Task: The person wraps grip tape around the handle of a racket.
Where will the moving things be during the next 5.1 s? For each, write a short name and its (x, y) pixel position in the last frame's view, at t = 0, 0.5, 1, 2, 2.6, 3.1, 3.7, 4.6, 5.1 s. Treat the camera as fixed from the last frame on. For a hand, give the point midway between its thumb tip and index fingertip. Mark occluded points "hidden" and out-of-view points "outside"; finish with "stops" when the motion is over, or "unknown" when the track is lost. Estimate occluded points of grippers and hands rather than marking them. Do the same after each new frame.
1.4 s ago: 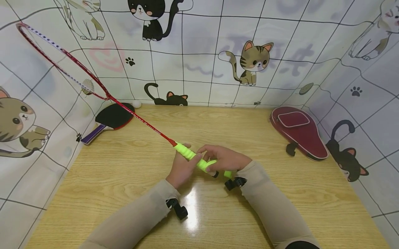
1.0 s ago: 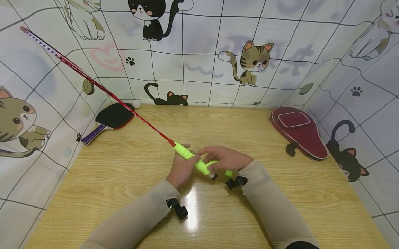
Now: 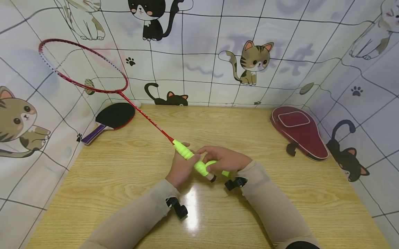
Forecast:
red badminton racket: (135, 106) (136, 107) (133, 106) (137, 101) (144, 98) (144, 100) (140, 103) (137, 101) (140, 103)
left hand: (197, 150) (197, 149) (198, 149) (200, 152) (202, 155) (207, 156) (204, 158) stops
right hand: (204, 162) (204, 161) (205, 162) (207, 163) (209, 163) (212, 164) (210, 164) stops

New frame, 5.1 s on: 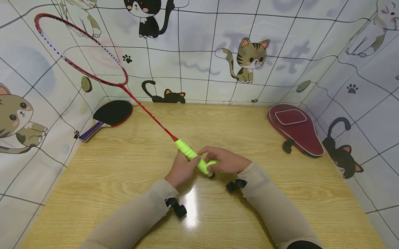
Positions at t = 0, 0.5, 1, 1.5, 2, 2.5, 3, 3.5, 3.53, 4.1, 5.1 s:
red badminton racket: (137, 101) (134, 102) (134, 101) (135, 101) (134, 100) (119, 113) (117, 115) (126, 106) (126, 105) (135, 105) (137, 102)

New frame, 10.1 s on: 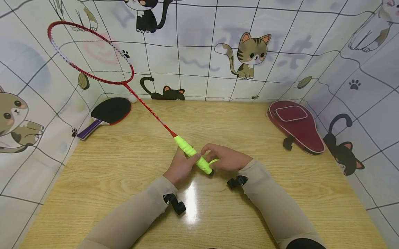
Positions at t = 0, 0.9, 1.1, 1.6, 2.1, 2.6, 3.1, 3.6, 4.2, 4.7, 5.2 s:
red badminton racket: (138, 99) (130, 103) (130, 104) (128, 104) (130, 103) (123, 108) (119, 112) (119, 110) (123, 108) stops

